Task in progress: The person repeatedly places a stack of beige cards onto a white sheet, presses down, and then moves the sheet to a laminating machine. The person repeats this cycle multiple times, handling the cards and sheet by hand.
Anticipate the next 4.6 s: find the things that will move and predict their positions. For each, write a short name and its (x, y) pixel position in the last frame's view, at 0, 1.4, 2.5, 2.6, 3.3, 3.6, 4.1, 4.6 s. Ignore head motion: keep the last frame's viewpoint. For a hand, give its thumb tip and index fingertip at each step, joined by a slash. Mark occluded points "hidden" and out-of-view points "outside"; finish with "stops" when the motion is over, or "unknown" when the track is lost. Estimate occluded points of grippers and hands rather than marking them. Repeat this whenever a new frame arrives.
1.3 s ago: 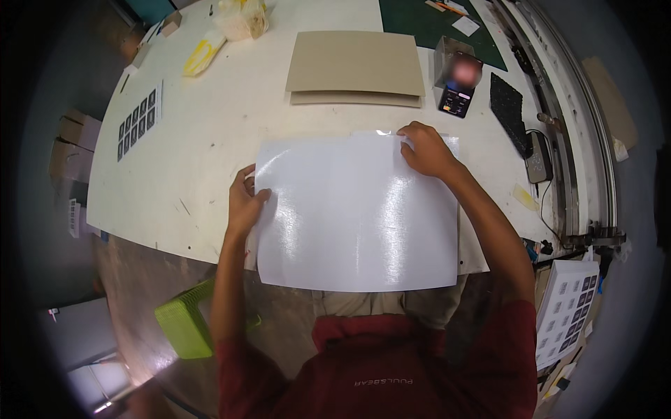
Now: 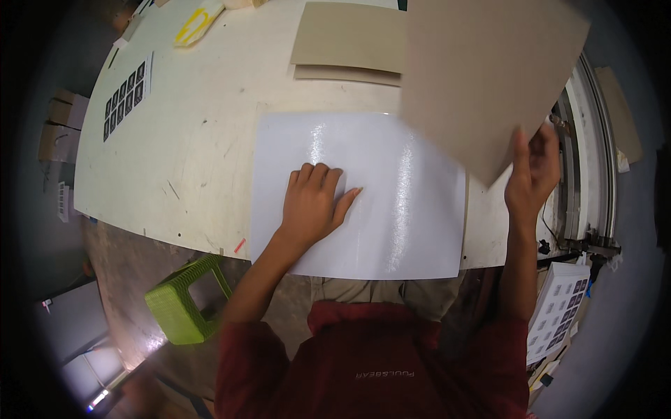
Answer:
glossy printed QR code sheet: (359, 197) (361, 197) (358, 196) (356, 195) (407, 198) (404, 199) (400, 196) (407, 200)
glossy printed QR code sheet: (558, 311) (558, 311) (558, 311) (558, 311) (558, 311) (558, 311) (558, 311) (544, 316)
beige card: (482, 79) (413, 196) (413, 196) (413, 195) hidden hidden hidden hidden
left hand: (353, 192)/(339, 176) (377, 197)/(365, 154) (303, 270)/(303, 241) (300, 270)/(289, 253) (408, 247)/(377, 194) (405, 244)/(370, 193) (397, 236)/(367, 190) (457, 174)/(444, 125)
right hand: (517, 131)/(523, 113) (459, 209)/(456, 200) (406, 244)/(412, 219) (407, 244)/(413, 219) (360, 192)/(357, 152) (389, 242)/(384, 200) (410, 301)/(422, 256) (546, 340)/(533, 358)

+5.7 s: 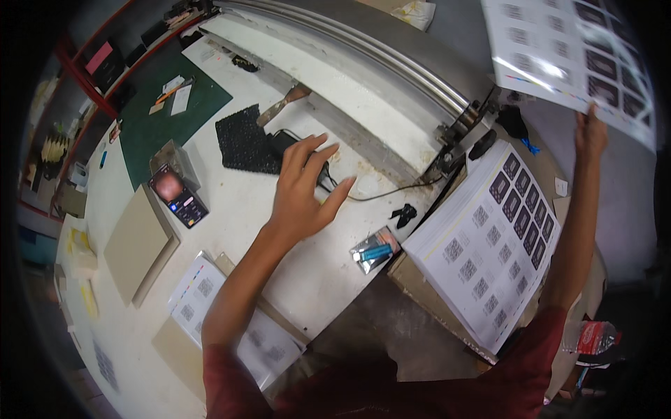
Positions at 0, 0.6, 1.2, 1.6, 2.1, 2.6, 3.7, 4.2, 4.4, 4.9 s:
glossy printed QR code sheet: (566, 52) (370, 58) (155, 204) (139, 351) (208, 355) (188, 369) (197, 363) (201, 362) stops
beige card: (136, 243) (136, 243) (136, 243) (136, 243) (136, 243) (137, 247) (233, 319) (238, 319) stops
left hand: (342, 181)/(333, 147) (339, 79)/(331, 79) (68, 246)/(83, 203) (112, 372)/(83, 354) (174, 362)/(157, 349) (205, 364)/(187, 356) (191, 331)/(182, 318) (195, 330)/(186, 318) (195, 329)/(186, 318) (206, 334)/(185, 317)
right hand: (589, 105)/(589, 101) (483, 44)/(493, 65) (355, 144)/(331, 126) (145, 231)/(133, 209) (195, 279)/(189, 273) (166, 271)/(158, 264) (265, 299)/(262, 279) stops

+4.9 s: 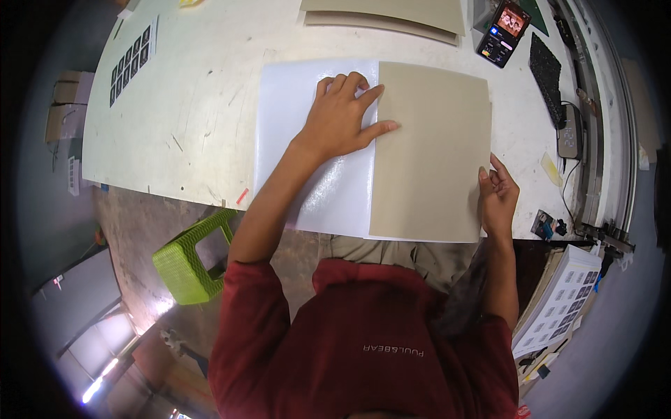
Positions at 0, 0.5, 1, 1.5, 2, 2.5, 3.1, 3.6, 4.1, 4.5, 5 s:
glossy printed QR code sheet: (369, 152) (366, 159) (372, 161) (435, 154) (433, 154) (448, 157) (472, 170) stops
glossy printed QR code sheet: (558, 300) (558, 300) (558, 300) (558, 300) (558, 300) (558, 300) (545, 298) (577, 346) (651, 266) (630, 151) (620, 111)
beige card: (432, 153) (417, 153) (435, 159) hidden hidden hidden hidden hidden hidden hidden hidden
left hand: (392, 128)/(378, 89) (389, 148)/(380, 89) (320, 233)/(251, 240) (418, 206)/(391, 147) (409, 204)/(387, 150) (402, 196)/(379, 144) (324, 91)/(315, 69) (505, 122)/(530, 101) (609, 185)/(612, 171) (621, 148)/(608, 129) (621, 84)/(611, 70)
right hand: (481, 170)/(485, 155) (446, 192)/(457, 173) (430, 204)/(438, 179) (419, 192)/(417, 149) (407, 205)/(410, 156) (437, 270)/(460, 230) (548, 326)/(542, 336) (553, 383)/(549, 386) (637, 288)/(637, 287) (641, 210)/(634, 222) (622, 187)/(631, 182)

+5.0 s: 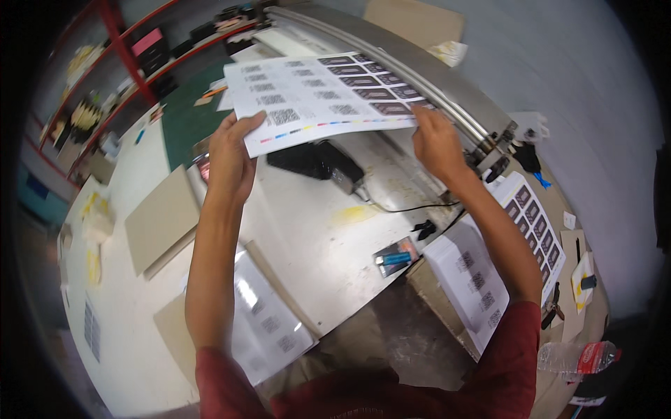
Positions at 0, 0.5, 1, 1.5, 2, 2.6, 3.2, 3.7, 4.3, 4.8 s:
glossy printed QR code sheet: (330, 94) (143, 282) (229, 330) (228, 327) (221, 333) (218, 334) (223, 332) stops
beige card: (161, 220) (161, 220) (161, 220) (160, 224) (156, 228) (241, 311) (248, 310) (248, 309) (248, 310) (239, 315)
left hand: (256, 111)/(257, 106) (106, 354)/(77, 324) (170, 346)/(155, 331) (172, 341)/(158, 328) (161, 341)/(140, 333) (194, 318)/(190, 306) (207, 316)/(199, 303) (210, 317)/(199, 303) (228, 332)/(199, 303) (248, 375)/(213, 344)
right hand: (417, 131)/(415, 114) (226, 194)/(172, 177) (214, 266)/(205, 260) (197, 252)/(188, 240) (167, 214)/(153, 209) (286, 300)/(286, 277) (292, 300)/(288, 278) (292, 298)/(289, 277) (291, 301)/(293, 281) (273, 342)/(261, 324)

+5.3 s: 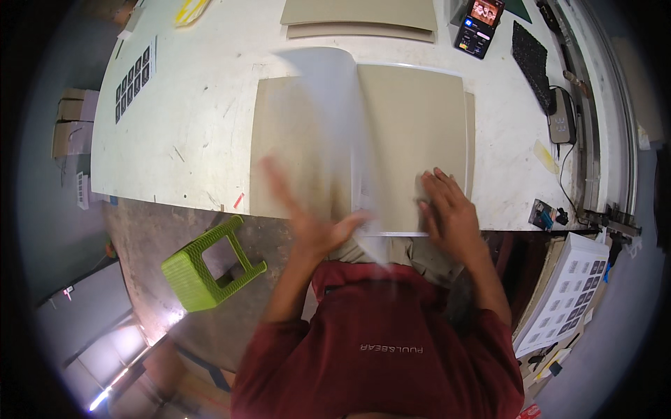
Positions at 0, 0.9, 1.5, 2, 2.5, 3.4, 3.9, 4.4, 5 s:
glossy printed QR code sheet: (351, 152) (405, 156) (417, 152) (440, 154) (440, 154) (440, 154) (440, 154) (440, 154) hidden
glossy printed QR code sheet: (564, 291) (564, 291) (564, 291) (553, 296) (636, 318) (633, 138) (643, 130) hidden (350, 145)
left hand: (371, 217)/(311, 175) (402, 206)/(365, 144) (362, 181)/(341, 133) (308, 124)/(303, 97) (472, 88)/(499, 62) (612, 121)/(601, 112) (585, 47)/(570, 32) (141, 258)/(141, 34) (252, 149)/(248, 127)
right hand: (429, 202)/(433, 177) (398, 200)/(395, 151) (494, 245)/(531, 215) (558, 324)/(547, 343) (595, 368)/(596, 367) (649, 201)/(641, 211) (619, 176)/(629, 164) unknown

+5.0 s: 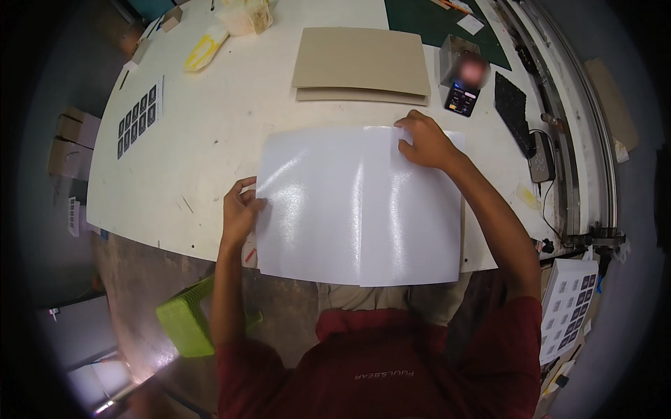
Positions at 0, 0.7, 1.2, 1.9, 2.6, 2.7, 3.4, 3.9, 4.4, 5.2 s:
glossy printed QR code sheet: (360, 205) (356, 205) (349, 205) (356, 206) (356, 208) (356, 208) (359, 209) (371, 212) (418, 203) (415, 200)
beige card: (361, 61) (357, 53) (426, 174) (411, 204) (411, 203) (410, 204) (408, 202) (409, 204) hidden hidden
left hand: (262, 204)/(258, 182) (259, 206)/(252, 186) (336, 170)/(330, 150) (364, 179)/(362, 162) (367, 184)/(361, 162) (371, 194)/(361, 162) (366, 262)/(355, 206) (358, 270)/(290, 258) (408, 250)/(374, 201) (398, 245)/(359, 202)
right hand: (404, 143)/(399, 128) (400, 80)/(391, 65) (480, 194)/(482, 179) (460, 223)/(461, 210) (460, 222)/(461, 210) (460, 222)/(461, 210) (399, 245)/(409, 219) (402, 252)/(410, 224) (365, 206)/(361, 170) (410, 274)/(420, 231)

